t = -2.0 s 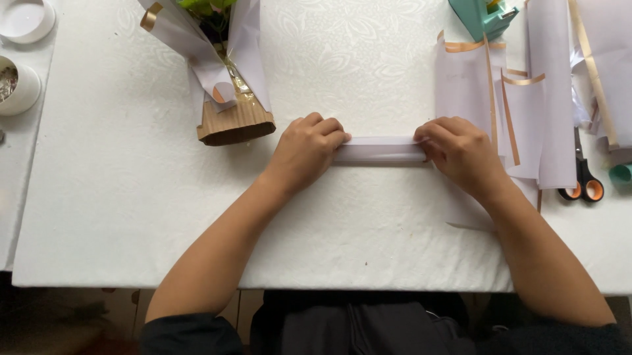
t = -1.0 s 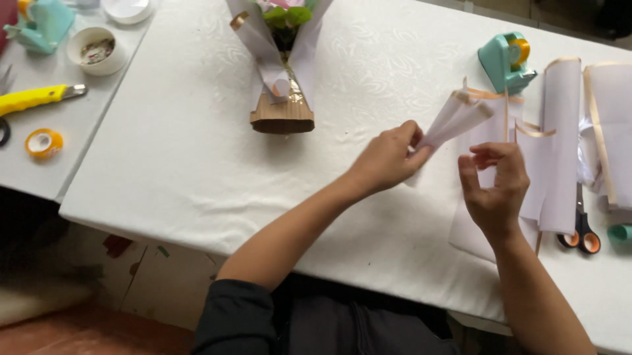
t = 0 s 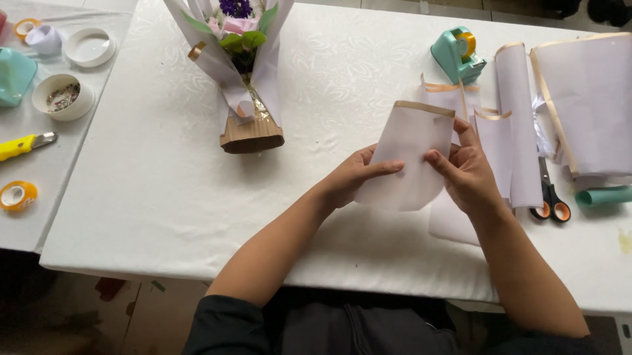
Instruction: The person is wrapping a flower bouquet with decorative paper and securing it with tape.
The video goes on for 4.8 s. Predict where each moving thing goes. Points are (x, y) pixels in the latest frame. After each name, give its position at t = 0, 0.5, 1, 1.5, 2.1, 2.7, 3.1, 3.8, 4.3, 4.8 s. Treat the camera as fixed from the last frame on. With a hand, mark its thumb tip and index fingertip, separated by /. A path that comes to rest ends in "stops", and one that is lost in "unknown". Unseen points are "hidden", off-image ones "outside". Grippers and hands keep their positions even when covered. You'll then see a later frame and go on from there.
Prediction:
small lilac paper sheet with gold edge: (410, 158) (394, 135) (374, 177) (377, 173) (377, 169) (388, 163) (388, 157) (378, 159) (412, 146) (409, 146)
left hand: (406, 165)/(405, 156) (404, 158)/(386, 130) (379, 156)/(361, 95) (375, 154)/(373, 135) (368, 149)/(366, 119) (365, 144)/(363, 138) (369, 143)/(369, 121) (376, 151)/(373, 125) (393, 141)/(369, 127) (403, 152)/(401, 144)
right hand: (428, 154)/(442, 117) (390, 175)/(423, 138) (405, 172)/(398, 152) (405, 174)/(405, 147) (411, 167)/(415, 138) (410, 164)/(422, 148) (413, 164)/(416, 160) (410, 177)/(392, 173) (405, 165)/(412, 142) (417, 159)/(402, 149)

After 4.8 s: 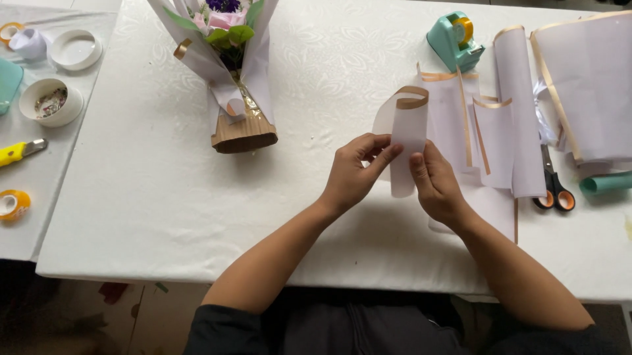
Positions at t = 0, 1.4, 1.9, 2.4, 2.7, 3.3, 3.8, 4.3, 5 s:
small lilac paper sheet with gold edge: (406, 140) (403, 155) (406, 152) (404, 151) (405, 152) (403, 156) (368, 180) (362, 178) (350, 113)
left hand: (400, 147)/(398, 139) (404, 150)/(397, 142) (397, 143)/(402, 142) (396, 145)/(398, 140) (396, 144)/(400, 139) (381, 162)/(372, 172) (340, 197)/(339, 199) (349, 180)/(342, 179) (354, 126)/(358, 114)
right hand: (415, 154)/(399, 143) (417, 151)/(413, 142) (423, 146)/(419, 142) (419, 147)/(415, 142) (414, 151)/(412, 150) (398, 162)/(394, 164) (381, 194)/(377, 194) (379, 178)/(378, 175) (365, 130)/(369, 127)

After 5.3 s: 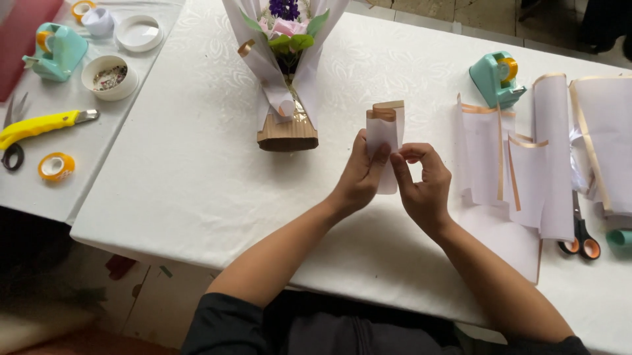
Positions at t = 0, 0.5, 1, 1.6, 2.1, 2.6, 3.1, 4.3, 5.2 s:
small lilac paper sheet with gold edge: (386, 144) (381, 146) (389, 154) (395, 152) (389, 155) (393, 158) (405, 152) (416, 172) (417, 172)
left hand: (383, 146)/(386, 149) (385, 150)/(384, 146) (373, 142)/(392, 153) (386, 145)/(391, 150) (393, 153)/(394, 151) (388, 149)/(394, 150) (395, 148)/(388, 144) (415, 175)/(405, 164) (416, 180)/(401, 164)
right hand: (394, 155)/(399, 154) (394, 154)/(397, 150) (403, 154)/(403, 153) (407, 146)/(405, 149) (404, 151)/(401, 158) (406, 149)/(409, 148) (417, 142)/(430, 134) (428, 173)/(424, 160) (421, 173)/(415, 162)

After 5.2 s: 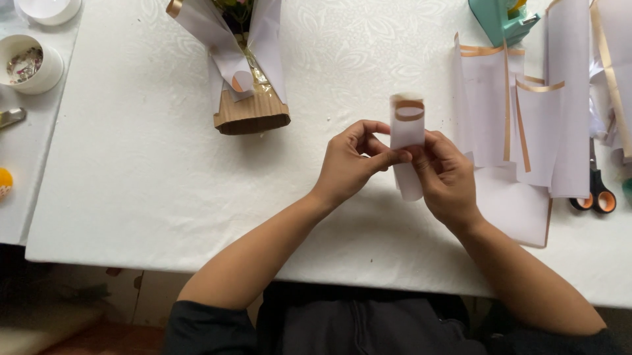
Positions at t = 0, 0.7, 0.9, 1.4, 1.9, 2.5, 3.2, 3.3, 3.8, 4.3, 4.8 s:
small lilac paper sheet with gold edge: (408, 145) (411, 158) (415, 155) (288, 47) (333, 75) (412, 152) (402, 156) stops
wrapped flower bouquet with cardboard base: (242, 39) (242, 39) (242, 39) (245, 18) (306, 23) (396, 81) (387, 88) (388, 87) (385, 85) (376, 88) (385, 93)
left hand: (407, 156)/(388, 136) (404, 152)/(399, 145) (403, 170)/(401, 143) (234, 43)/(188, 53) (300, 70)/(275, 56) (376, 133)/(358, 101) (393, 136)/(369, 96) (399, 134)/(365, 93) (399, 133)/(363, 92) (397, 136)/(361, 101) (404, 140)/(361, 91)
right hand: (412, 146)/(405, 133) (412, 149)/(420, 142) (421, 145)/(421, 136) (287, 39)/(291, 43) (333, 55)/(335, 57) (422, 121)/(426, 109) (420, 129)/(426, 130) (418, 128)/(425, 131) (408, 127)/(415, 125) (425, 125)/(433, 131) (418, 127)/(436, 131)

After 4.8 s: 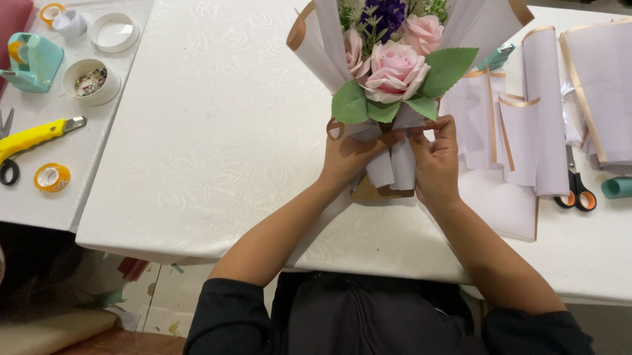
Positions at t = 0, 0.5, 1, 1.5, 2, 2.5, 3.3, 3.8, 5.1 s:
small lilac paper sheet with gold edge: (404, 148) (403, 147) (403, 149) (419, 127) (417, 135) (398, 144) (392, 146) (400, 142) (380, 156)
wrapped flower bouquet with cardboard base: (388, 101) (382, 98) (390, 98) (366, 85) (316, 76) stops
left hand: (404, 132)/(368, 98) (396, 124)/(372, 102) (397, 130)/(359, 100) (382, 116)/(357, 97) (298, 83)/(302, 80) (394, 139)/(381, 123) (375, 119)/(365, 101) (374, 129)/(366, 108) (361, 134)/(353, 96)
right hand: (415, 126)/(430, 129) (409, 123)/(421, 123) (409, 124)/(416, 127) (435, 118)/(439, 120) (430, 125)/(433, 122) (391, 174)/(403, 123) (404, 170)/(418, 117) (433, 144)/(443, 122) (439, 179)/(429, 151)

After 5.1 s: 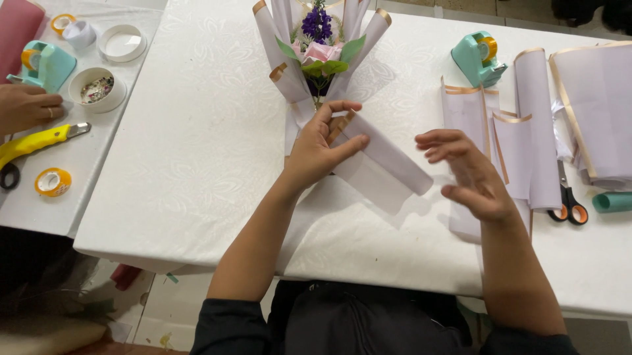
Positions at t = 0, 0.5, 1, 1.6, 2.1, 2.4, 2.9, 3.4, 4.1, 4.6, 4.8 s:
small lilac paper sheet with gold edge: (380, 163) (398, 154) (396, 162) (401, 155) (394, 152) (394, 155) (403, 160) (403, 144) (397, 139) (389, 142) (383, 144)
wrapped flower bouquet with cardboard base: (319, 86) (319, 86) (319, 86) (319, 86) (319, 86) (319, 86) (319, 86) (319, 86) (319, 86) (324, 87) (333, 89)
left hand: (362, 141)/(355, 105) (394, 156)/(381, 121) (389, 150)/(397, 140) (376, 139)/(398, 141) (387, 149)/(393, 138) (387, 151)/(394, 143) (402, 155)/(401, 145) (399, 135)/(392, 131) (286, 74)/(268, 73) (329, 101)/(262, 83) (336, 107)/(267, 88)
right hand: (437, 185)/(427, 159) (423, 144)/(416, 144) (406, 155)/(399, 155) (406, 149)/(408, 145) (411, 146)/(414, 146) (414, 146)/(412, 144) (412, 153)/(413, 148) (404, 134)/(410, 128) (408, 132)/(409, 128) (389, 132)/(388, 129) (384, 134)/(384, 131)

